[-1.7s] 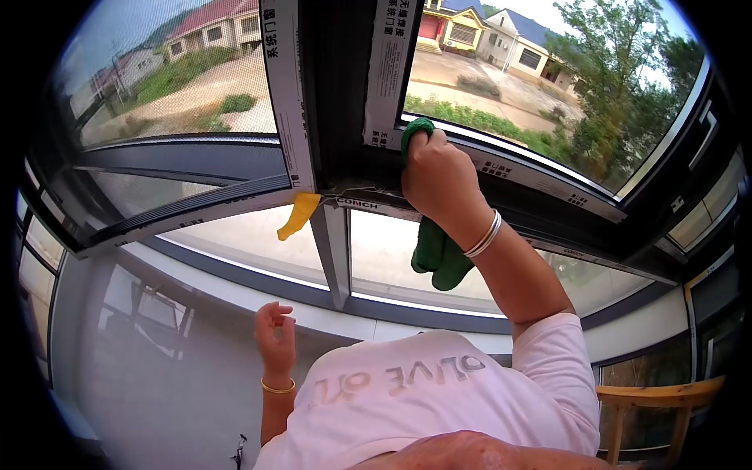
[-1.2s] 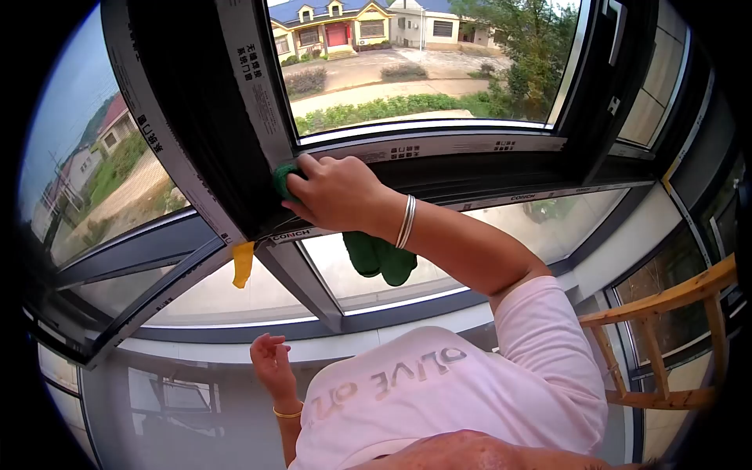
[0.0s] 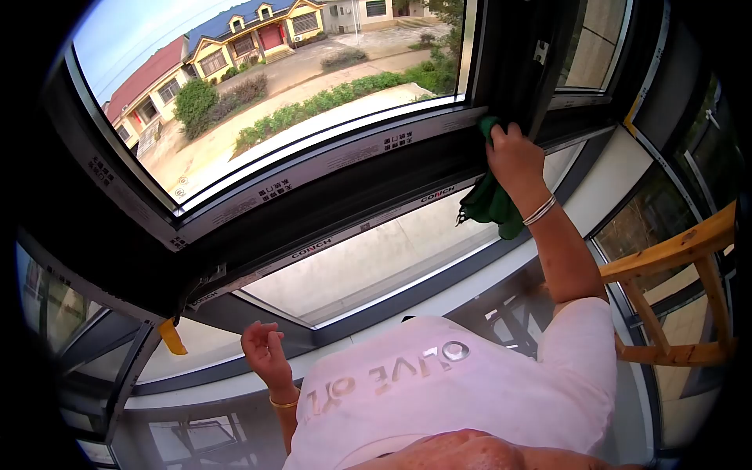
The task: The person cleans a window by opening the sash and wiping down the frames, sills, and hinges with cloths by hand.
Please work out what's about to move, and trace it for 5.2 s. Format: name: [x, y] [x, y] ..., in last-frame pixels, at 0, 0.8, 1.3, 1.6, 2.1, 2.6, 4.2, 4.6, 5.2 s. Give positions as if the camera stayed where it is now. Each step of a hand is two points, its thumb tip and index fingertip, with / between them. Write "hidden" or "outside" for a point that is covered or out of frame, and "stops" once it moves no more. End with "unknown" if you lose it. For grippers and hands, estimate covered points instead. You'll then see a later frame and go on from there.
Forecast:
green and dark gray cloth: [490, 196] [411, 242] [524, 189] [309, 301] [262, 326] [453, 258] hidden [520, 228] [463, 163]
black-framed glass window sash: [282, 76] [282, 76] [282, 76] [282, 76] [282, 76] [282, 76] hidden [333, 51] [287, 88]
left hand: [271, 332]/[258, 322] [286, 332]/[274, 320] [277, 349]/[266, 341] [253, 370]/[242, 364] [230, 415]/[217, 410] [378, 156]/[378, 90] unknown
right hand: [489, 143]/[496, 137] [385, 191]/[398, 182] [442, 150]/[459, 158] [276, 237]/[289, 236] [185, 294]/[194, 289] [433, 211]/[440, 211] unknown

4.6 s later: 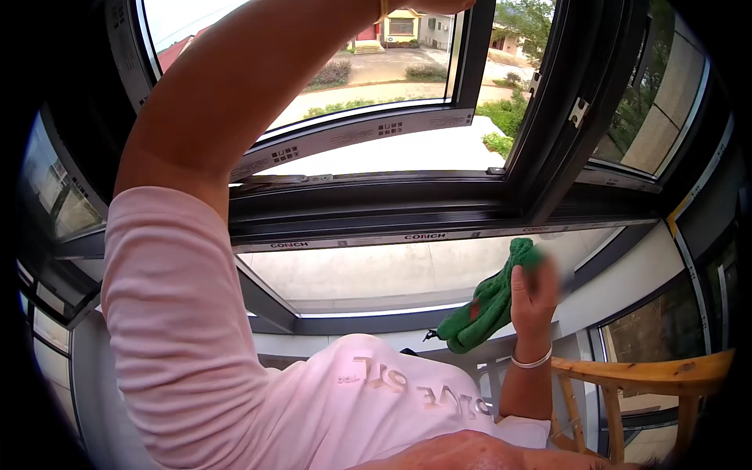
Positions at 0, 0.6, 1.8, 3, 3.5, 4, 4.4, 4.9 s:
green and dark gray cloth: [491, 301] [473, 212] [364, 197] [368, 209] [253, 184] [268, 176] [304, 171] [418, 138]
black-framed glass window sash: [370, 65] [329, 86] [322, 86] [264, 140] [261, 66] stops
left hand: outside [312, 152]/[335, 127] [229, 238]/[226, 223] [235, 232]/[229, 219] [232, 233]/[216, 221] [276, 199]/[244, 161] [290, 190]/[276, 149] [257, 227]/[239, 198]
right hand: [518, 266]/[518, 257] [460, 122]/[466, 132] [310, 149]/[318, 150] [280, 152]/[284, 149] [194, 139]/[198, 135] [225, 125]/[237, 104] [298, 130]/[304, 128] [445, 65]/[425, 75]

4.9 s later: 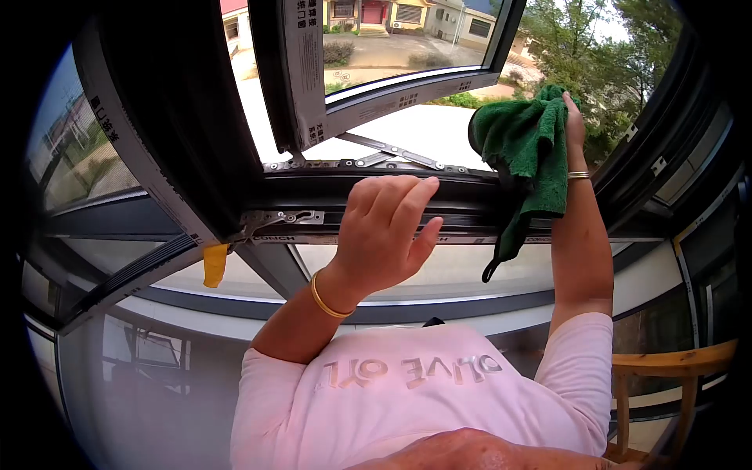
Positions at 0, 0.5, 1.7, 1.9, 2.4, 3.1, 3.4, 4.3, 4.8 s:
green and dark gray cloth: [526, 147] [485, 132] [449, 124] [421, 134] [370, 142] [334, 155] [372, 140] [493, 116] [363, 125]
left hand: [435, 221]/[435, 185] [387, 205]/[372, 188] [377, 207]/[370, 190] [373, 209]/[369, 193] [370, 206]/[364, 193] [373, 206]/[365, 192] stops
right hand: [564, 91]/[545, 93] [496, 88]/[495, 90] [459, 90]/[449, 91] [432, 95]/[420, 98] [385, 139]/[380, 141] [346, 157]/[327, 142] [379, 137]/[365, 132] [493, 88]/[491, 91] [364, 137]/[356, 120]

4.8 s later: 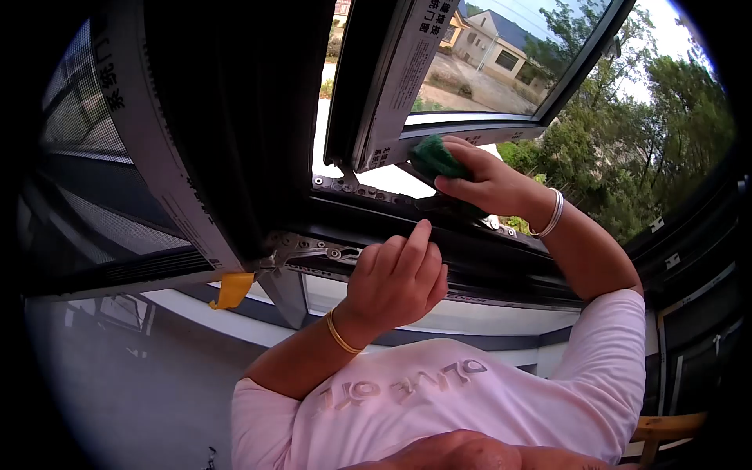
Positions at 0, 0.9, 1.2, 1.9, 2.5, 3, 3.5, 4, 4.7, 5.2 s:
green and dark gray cloth: [437, 164] [479, 206] [524, 225] [437, 201] [405, 185] [347, 160] [336, 183] [444, 198] [441, 161] [502, 211]
left hand: [437, 265]/[430, 247] [434, 264]/[430, 246] [436, 264]/[433, 248] [435, 264]/[427, 246] [435, 270]/[428, 250] [431, 269]/[428, 253] [434, 267]/[428, 248] [434, 266]/[430, 247] [430, 263]/[429, 246] [424, 258]/[424, 246]
right hand: [437, 181]/[428, 155] [489, 225]/[491, 212] [531, 243]/[536, 232] [453, 218]/[462, 210] [418, 213]/[427, 208] [365, 186]/[374, 182] [359, 214]/[364, 200] [457, 232]/[463, 223] [379, 216]/[386, 218] [534, 246]/[523, 244]

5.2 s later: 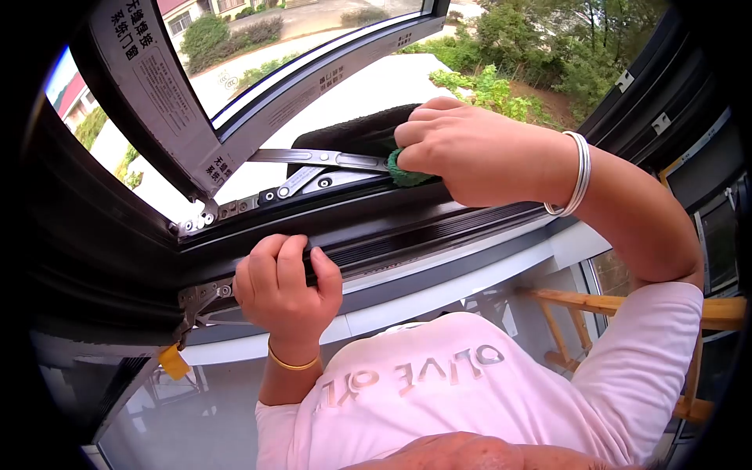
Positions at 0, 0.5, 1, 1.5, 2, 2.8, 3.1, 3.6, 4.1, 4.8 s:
green and dark gray cloth: [382, 147] [488, 144] [483, 146] [536, 142] [515, 145] [477, 134] [456, 142] [551, 135] [494, 139] [547, 139]
left hand: [307, 253]/[298, 240] [307, 245]/[298, 235] [306, 245]/[294, 236] [309, 244]/[296, 230] [316, 237]/[304, 233] [317, 229]/[316, 227] [320, 239]/[306, 236] [317, 244]/[298, 240] [314, 227]/[311, 225] [312, 238]/[310, 232]
right hand: [448, 171]/[432, 174] [504, 166]/[479, 169] [558, 148]/[546, 149] [579, 157]/[577, 159] [581, 153]/[576, 152] [505, 171]/[509, 168] [513, 161]/[516, 157] [576, 145]/[572, 144] [556, 150]/[550, 144] [587, 135]/[583, 137]

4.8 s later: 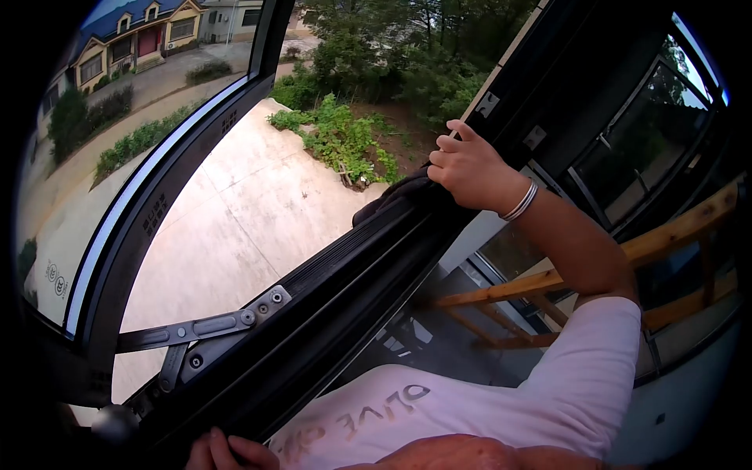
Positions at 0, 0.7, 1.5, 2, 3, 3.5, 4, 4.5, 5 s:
green and dark gray cloth: [405, 194] [415, 211] [498, 79] [408, 192] [395, 172] [418, 207] [420, 178] [443, 179] [447, 168]
left hand: [224, 440]/[218, 431] [225, 444]/[218, 442] [209, 440]/[196, 432] [216, 437]/[202, 428] [216, 439]/[200, 426] [327, 379]/[306, 332] [429, 147]/[424, 159] [432, 212]/[431, 194] [446, 198]/[432, 187]
right hand: [449, 175]/[446, 179] [464, 177]/[470, 176] [587, 1]/outside [441, 180]/[453, 181] [412, 122]/[413, 110] [432, 165]/[409, 157] [525, 220]/[524, 215] [458, 235]/[465, 229] [466, 243]/[473, 237]

